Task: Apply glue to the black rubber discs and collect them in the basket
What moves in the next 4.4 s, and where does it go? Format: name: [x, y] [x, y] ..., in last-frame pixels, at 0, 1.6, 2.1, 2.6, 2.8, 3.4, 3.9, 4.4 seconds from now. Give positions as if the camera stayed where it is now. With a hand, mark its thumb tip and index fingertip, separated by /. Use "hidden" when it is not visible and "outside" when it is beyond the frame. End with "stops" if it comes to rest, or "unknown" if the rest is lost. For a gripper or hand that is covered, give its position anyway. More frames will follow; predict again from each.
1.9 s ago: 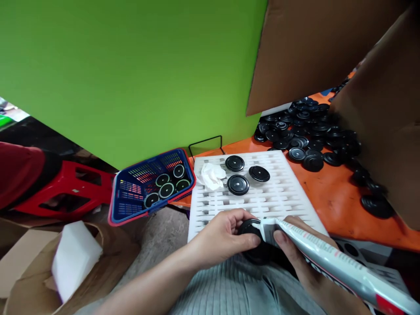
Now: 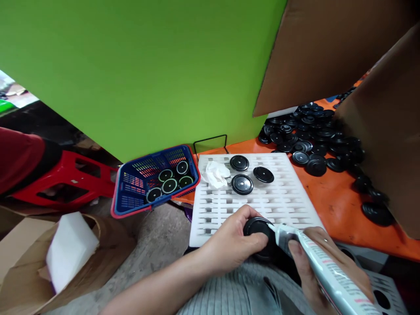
B-7000 glue tube: [323, 269] hidden [314, 279] [320, 225] [321, 210] [299, 208] stops
black rubber disc: [259, 234] [258, 232] [257, 230] [247, 215] [253, 216] [206, 214] [175, 228] [173, 227]
left hand: [267, 242]/[264, 226] [263, 233]/[262, 219] [263, 232]/[264, 217] [253, 220]/[254, 203] [253, 220]/[256, 205] [209, 203]/[212, 200] [169, 215]/[182, 212] [162, 211]/[183, 210]

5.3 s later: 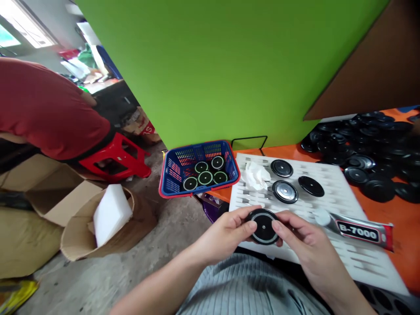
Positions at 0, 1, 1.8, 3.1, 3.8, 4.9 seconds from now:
black rubber disc: [264, 227] hidden [186, 168] stops
black rubber disc: [285, 192] [279, 192] [221, 210] [261, 229] [206, 169] [193, 172]
black rubber disc: [282, 168] [282, 168] [282, 168] [282, 168] [282, 168] [222, 207]
left hand: [261, 224]/[269, 216] [212, 167]/[211, 161] [206, 192]/[230, 198] [262, 230]/[269, 217] [208, 172]/[213, 166] [208, 194]/[225, 192]
right hand: [273, 225]/[266, 218] [267, 199]/[278, 188] [264, 227]/[259, 226] [271, 226]/[265, 222] [277, 188]/[280, 170] [246, 222]/[247, 226]

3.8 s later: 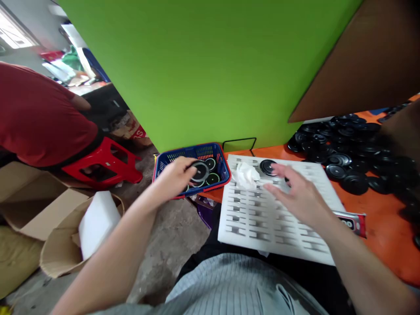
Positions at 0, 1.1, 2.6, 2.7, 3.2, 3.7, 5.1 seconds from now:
black rubber disc: [198, 171] [186, 175] stops
black rubber disc: [269, 167] [214, 208] [246, 220] [221, 182] [215, 175] [209, 169] [209, 169]
black rubber disc: [295, 183] [295, 183] [295, 183] [295, 183] [289, 180] [236, 210] [264, 213]
left hand: [200, 174]/[205, 168] [200, 195]/[216, 193] [242, 208]/[252, 205] [222, 184]/[229, 178] [227, 174]/[228, 164] [234, 208]/[239, 203] [262, 215]/[267, 202]
right hand: [265, 187]/[268, 170] [238, 221]/[239, 225] [264, 211]/[263, 208] [275, 195]/[278, 178] [275, 188]/[280, 166] [290, 179]/[285, 180] [288, 230]/[273, 219]

